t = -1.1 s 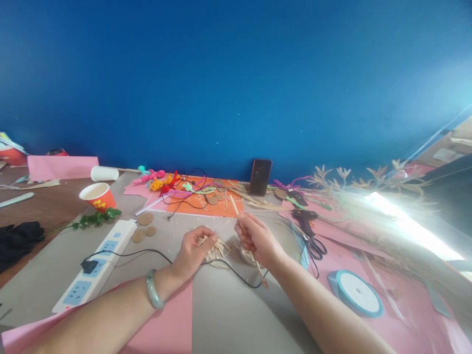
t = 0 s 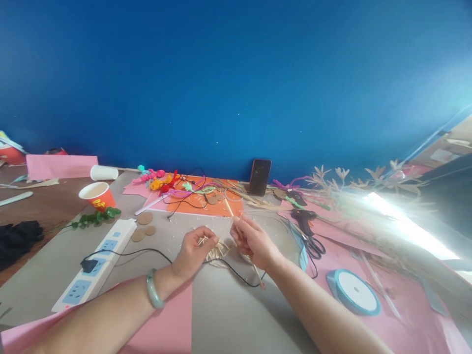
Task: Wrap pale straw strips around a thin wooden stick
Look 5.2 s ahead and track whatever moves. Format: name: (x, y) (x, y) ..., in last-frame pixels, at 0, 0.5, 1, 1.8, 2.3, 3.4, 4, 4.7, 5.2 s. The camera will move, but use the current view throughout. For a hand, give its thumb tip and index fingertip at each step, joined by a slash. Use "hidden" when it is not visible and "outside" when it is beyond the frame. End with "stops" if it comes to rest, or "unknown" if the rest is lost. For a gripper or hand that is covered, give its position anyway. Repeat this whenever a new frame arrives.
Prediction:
thin wooden stick: (244, 242) (261, 226) (287, 221) (268, 235) (257, 234) (257, 251) (244, 244) stops
pale straw strip: (219, 236) (216, 236) (215, 237) (215, 237) (217, 236) (216, 236) (215, 236) (223, 245) (223, 244)
left hand: (217, 237)/(216, 242) (218, 239)/(217, 246) (217, 238)/(216, 244) (216, 237)/(215, 244) (217, 236)/(216, 243) (217, 236)/(215, 243) (217, 235)/(215, 242) (225, 249)/(220, 250) (223, 246)/(221, 250)
right hand: (232, 217)/(239, 230) (250, 233)/(255, 237) (284, 226)/(285, 227) (266, 242)/(264, 247) (252, 233)/(257, 237) (261, 254)/(254, 246) (239, 242)/(240, 249) (223, 244)/(228, 246) (225, 239)/(229, 242)

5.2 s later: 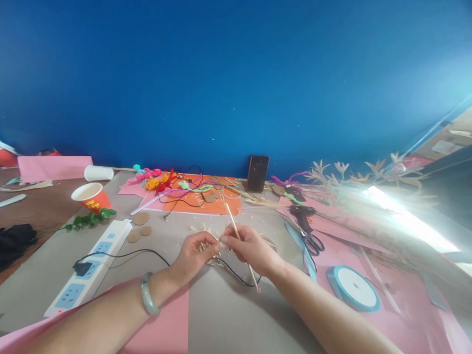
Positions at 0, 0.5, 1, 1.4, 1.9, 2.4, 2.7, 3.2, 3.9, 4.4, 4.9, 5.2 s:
thin wooden stick: (242, 246) (236, 249) (230, 252) (235, 252) (248, 240) (233, 252) (234, 252) (237, 249) (243, 245) (232, 251) (246, 241) (233, 251)
pale straw strip: (220, 243) (218, 234) (220, 234) (220, 237) (218, 234) (221, 233) (219, 237) (221, 233) stops
right hand: (221, 238)/(226, 240) (223, 237)/(220, 236) (216, 236)/(222, 247) (221, 232)/(231, 243) (237, 218)/(246, 227) (215, 241)/(224, 243) (218, 236)/(229, 244) (221, 237)/(231, 239) (231, 226)/(242, 235) (215, 242)/(226, 247) (235, 218)/(245, 230) (218, 240)/(226, 242)

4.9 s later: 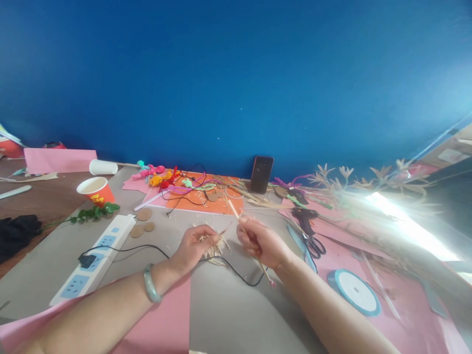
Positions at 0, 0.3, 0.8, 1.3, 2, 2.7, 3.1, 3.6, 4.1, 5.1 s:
thin wooden stick: (249, 241) (236, 250) (235, 252) (243, 247) (234, 252) (246, 241) (265, 232) (252, 234) (267, 225) (270, 224)
pale straw strip: (222, 233) (225, 231) (224, 235) (224, 236) (223, 235) (225, 237) (213, 229) stops
left hand: (219, 236)/(217, 241) (219, 237)/(218, 242) (221, 240)/(220, 243) (221, 239)/(219, 241) (221, 239)/(220, 241) (220, 239)/(220, 241) (213, 229)/(216, 234) stops
right hand: (239, 218)/(248, 230) (221, 238)/(229, 241) (220, 236)/(229, 244) (232, 228)/(243, 238) (218, 237)/(230, 245) (227, 228)/(235, 236) (264, 241)/(267, 243) (240, 235)/(239, 239) (261, 232)/(262, 233) (259, 229)/(259, 230)

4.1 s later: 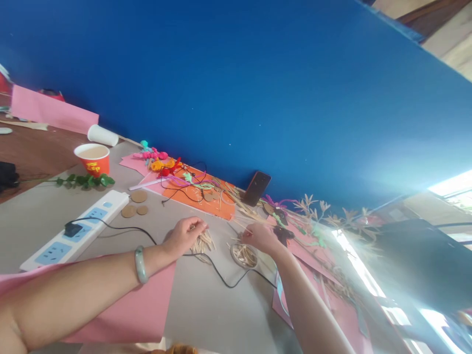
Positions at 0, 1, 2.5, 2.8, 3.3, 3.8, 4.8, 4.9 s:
thin wooden stick: (253, 234) (257, 234) (252, 247) (251, 242) (232, 241) (233, 246) (237, 247) (236, 247)
pale straw strip: (206, 225) (205, 224) (205, 224) (205, 225) (205, 225) (215, 235) (214, 238) (214, 238)
left hand: (206, 223)/(207, 230) (205, 223)/(206, 230) (206, 223)/(207, 230) (205, 223)/(207, 229) (207, 224)/(207, 229) (215, 238)/(213, 237) (212, 236)/(211, 241) (213, 237)/(211, 241)
right hand: (246, 240)/(246, 240) (246, 236)/(245, 237) (245, 263)/(241, 246) (238, 251)/(237, 238) (222, 239)/(220, 242) (217, 232)/(221, 233) (225, 229)/(228, 237) (226, 229)/(228, 237)

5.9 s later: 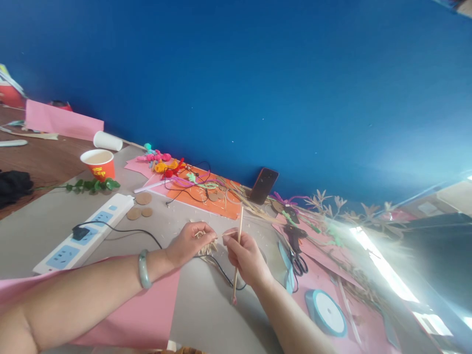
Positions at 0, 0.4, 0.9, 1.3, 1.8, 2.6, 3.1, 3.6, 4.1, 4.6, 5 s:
thin wooden stick: (237, 254) (235, 255) (227, 257) (230, 261) (250, 251) (233, 261) (241, 258) (235, 259) stops
right hand: (224, 236)/(225, 238) (229, 231)/(228, 237) (218, 236)/(221, 254) (221, 233)/(223, 251) (248, 221)/(245, 239) (223, 233)/(226, 252) (234, 229)/(236, 235) (222, 235)/(227, 241) (224, 235)/(228, 242) (227, 232)/(232, 237) (220, 237)/(226, 243)

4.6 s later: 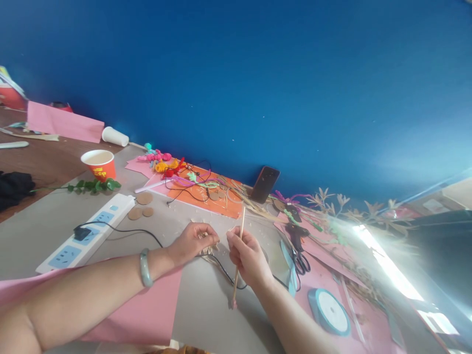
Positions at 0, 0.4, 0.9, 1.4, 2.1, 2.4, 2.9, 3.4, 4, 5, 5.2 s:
thin wooden stick: (238, 257) (236, 258) (236, 258) (235, 258) (237, 257) (236, 257) (236, 257) (236, 257) (229, 259) (235, 264) (248, 254)
right hand: (229, 231)/(233, 237) (222, 236)/(228, 242) (224, 237)/(229, 243) (224, 235)/(229, 242) (225, 234)/(229, 240) (225, 234)/(230, 239) (225, 233)/(229, 240) (227, 231)/(232, 238) (219, 238)/(221, 242) (228, 233)/(232, 243) (245, 224)/(247, 235)

